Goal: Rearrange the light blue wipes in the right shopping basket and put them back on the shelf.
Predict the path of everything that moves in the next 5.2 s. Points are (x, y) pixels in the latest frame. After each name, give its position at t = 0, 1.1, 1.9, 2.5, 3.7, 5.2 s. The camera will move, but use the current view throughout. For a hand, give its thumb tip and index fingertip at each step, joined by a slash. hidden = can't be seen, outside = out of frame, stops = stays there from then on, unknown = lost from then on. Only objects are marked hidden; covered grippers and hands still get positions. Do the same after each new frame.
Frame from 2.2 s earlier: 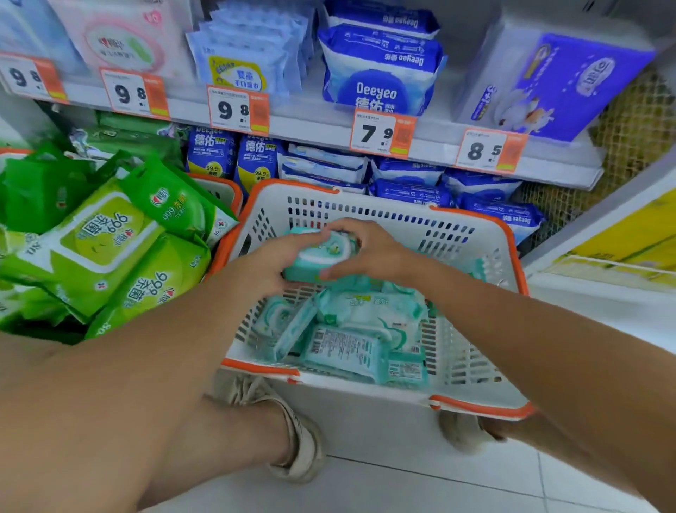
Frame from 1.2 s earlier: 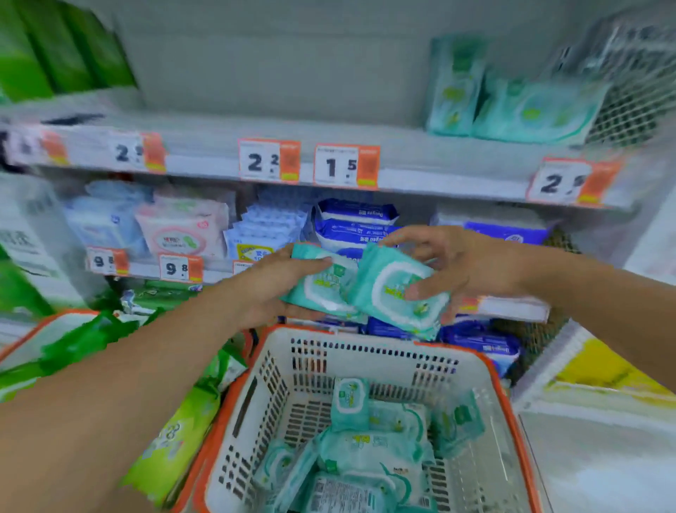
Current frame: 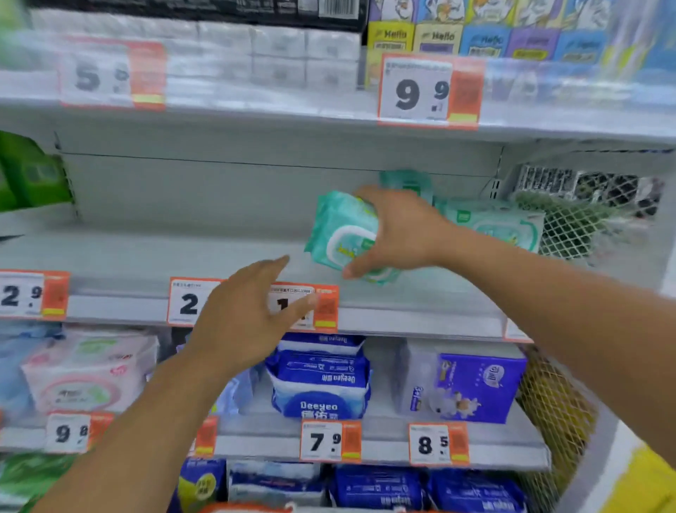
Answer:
small light blue wipes pack: (349, 238) (341, 226) hidden hidden (362, 225) (362, 225)
large light blue wipes pack: hidden hidden outside outside (532, 246) hidden
left hand: (321, 297)/(289, 258) (317, 304)/(299, 287) outside outside (412, 323)/(386, 282) outside
right hand: (337, 276)/(346, 212) (359, 217)/(351, 184) outside outside (524, 269)/(511, 218) outside

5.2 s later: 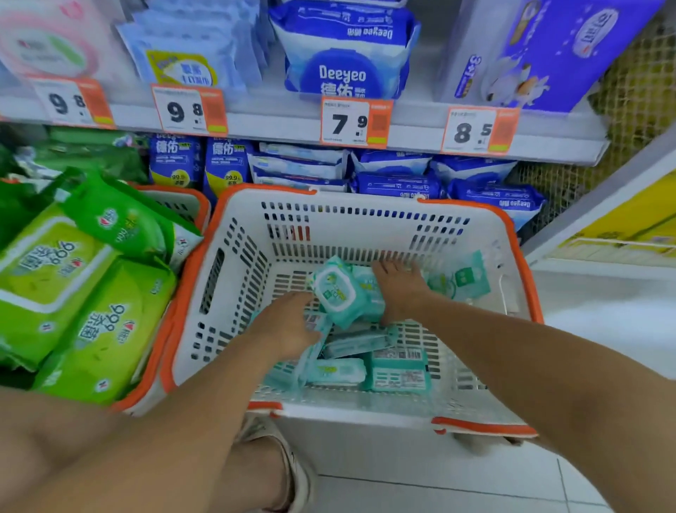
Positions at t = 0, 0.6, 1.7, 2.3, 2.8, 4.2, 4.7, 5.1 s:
large light blue wipes pack: (370, 291) (433, 298) outside outside outside hidden outside outside
slim light blue wipes pouch: (312, 349) (315, 344) hidden hidden hidden hidden (329, 167) (360, 148)
slim light blue wipes pouch: (359, 343) (359, 343) hidden hidden hidden hidden (460, 188) (442, 204)
left hand: (322, 331)/(311, 288) (358, 282)/(345, 305) unknown
right hand: (382, 325)/(376, 261) (424, 316)/(430, 270) outside outside outside (380, 311)/(383, 299) (447, 169)/(449, 165) (407, 149)/(412, 129)

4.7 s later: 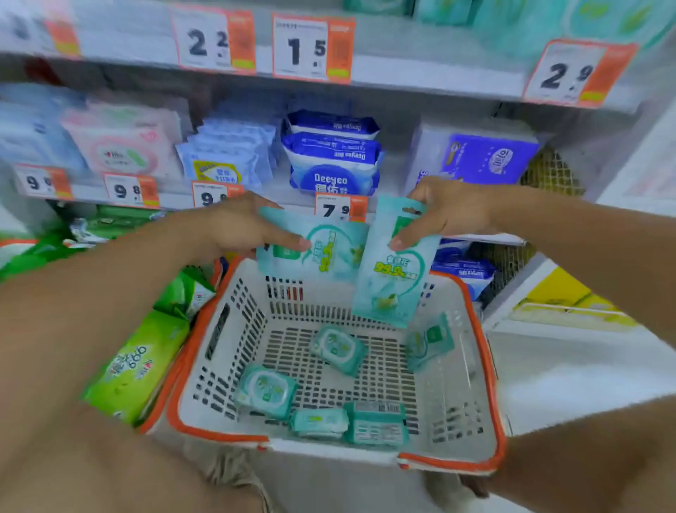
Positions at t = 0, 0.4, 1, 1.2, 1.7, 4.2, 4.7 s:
slim light blue wipes pouch: (314, 246) (329, 239) (332, 240) (325, 237) (308, 111) (409, 2) outside
slim light blue wipes pouch: (394, 262) (377, 272) (332, 284) (316, 282) (322, 176) hidden hidden
slim light blue wipes pouch: (430, 342) (430, 342) (419, 350) (416, 353) (380, 223) (417, 95) outside
left hand: (318, 252)/(308, 241) (360, 200)/(357, 219) (352, 300)/(333, 259) (331, 300)/(321, 258) (344, 174)/(330, 155) (369, 47)/(379, 73) (489, 8)/outside
right hand: (389, 250)/(394, 246) (357, 239)/(364, 226) (428, 367)/(420, 324) (432, 357)/(425, 329) (423, 229)/(363, 182) (420, 23)/(395, 51) outside

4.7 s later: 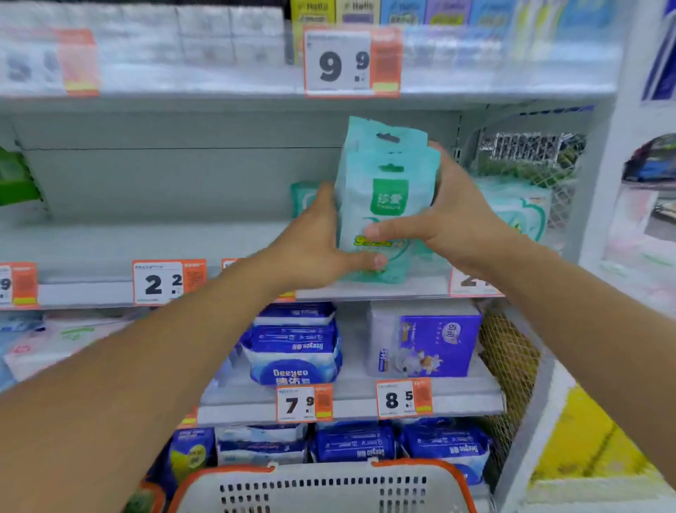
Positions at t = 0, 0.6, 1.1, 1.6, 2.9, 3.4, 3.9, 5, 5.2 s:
slim light blue wipes pouch: (386, 217) (380, 211) (378, 207) (375, 198) stops
small light blue wipes pack: hidden hidden hidden hidden outside outside (214, 493) (224, 425) (240, 445)
small light blue wipes pack: outside outside outside outside outside outside outside (266, 367) (218, 383)
left hand: (394, 262)/(360, 197) (373, 245)/(354, 199) (345, 246)/(333, 233) (310, 300)/(312, 304) outside outside (231, 471)/(237, 446) (218, 347)/(260, 340) (274, 358)/(258, 330)
right hand: (369, 242)/(386, 165) (383, 239)/(343, 165) (387, 235)/(347, 170) (338, 258)/(345, 263) outside outside outside/(332, 478) (317, 326)/(300, 318) (260, 358)/(277, 334)

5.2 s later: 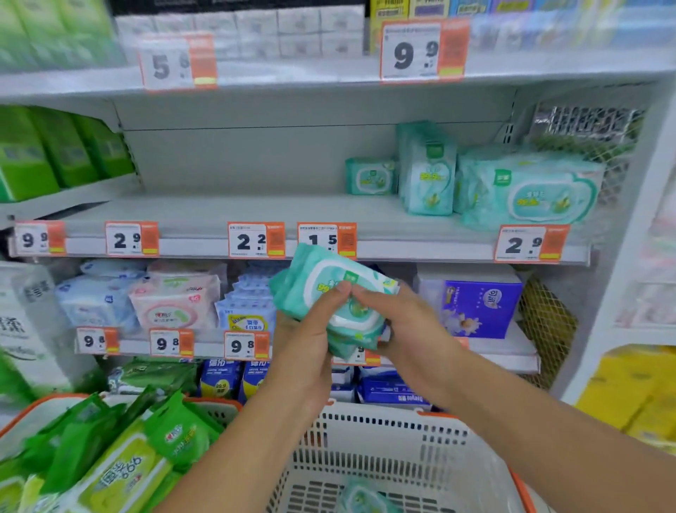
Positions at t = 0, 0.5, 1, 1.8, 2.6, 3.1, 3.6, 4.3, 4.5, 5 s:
small light blue wipes pack: (338, 291) (370, 187) (359, 184) hidden hidden (363, 189) (363, 189) (363, 189) hidden hidden
small light blue wipes pack: hidden hidden hidden outside (313, 459) (309, 366) (311, 311) hidden hidden hidden
small light blue wipes pack: (367, 499) hidden hidden (361, 509) (365, 419) (370, 417) (357, 354) (350, 197) (360, 191) (353, 196)
left hand: (360, 289)/(339, 274) (329, 263)/(318, 231) (328, 262)/(322, 231) outside/(273, 510) (334, 441)/(331, 443) (307, 331)/(305, 322) (356, 313)/(337, 302) (326, 250)/(310, 232) stops
right hand: (347, 291)/(352, 279) (358, 199)/(373, 175) (359, 199)/(363, 181) outside/(379, 477) (373, 448)/(363, 399) (420, 389)/(340, 362) (354, 310)/(336, 320) (353, 217)/(349, 171) (349, 216)/(353, 179) (324, 188)/(319, 178)

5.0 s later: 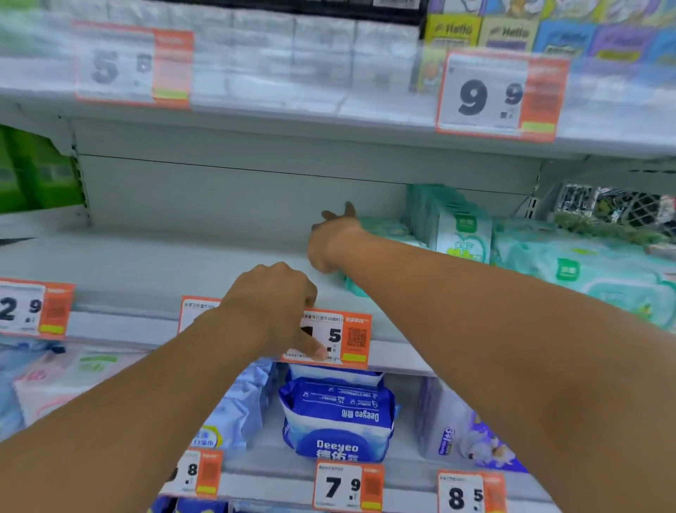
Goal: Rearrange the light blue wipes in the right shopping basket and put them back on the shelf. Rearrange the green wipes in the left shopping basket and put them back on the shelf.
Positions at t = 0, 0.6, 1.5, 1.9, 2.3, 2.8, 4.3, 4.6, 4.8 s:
left hand: (327, 348)/(300, 318) (332, 349)/(314, 303) outside outside outside outside outside outside outside
right hand: (322, 251)/(315, 236) (321, 245)/(320, 227) outside outside outside outside outside outside outside

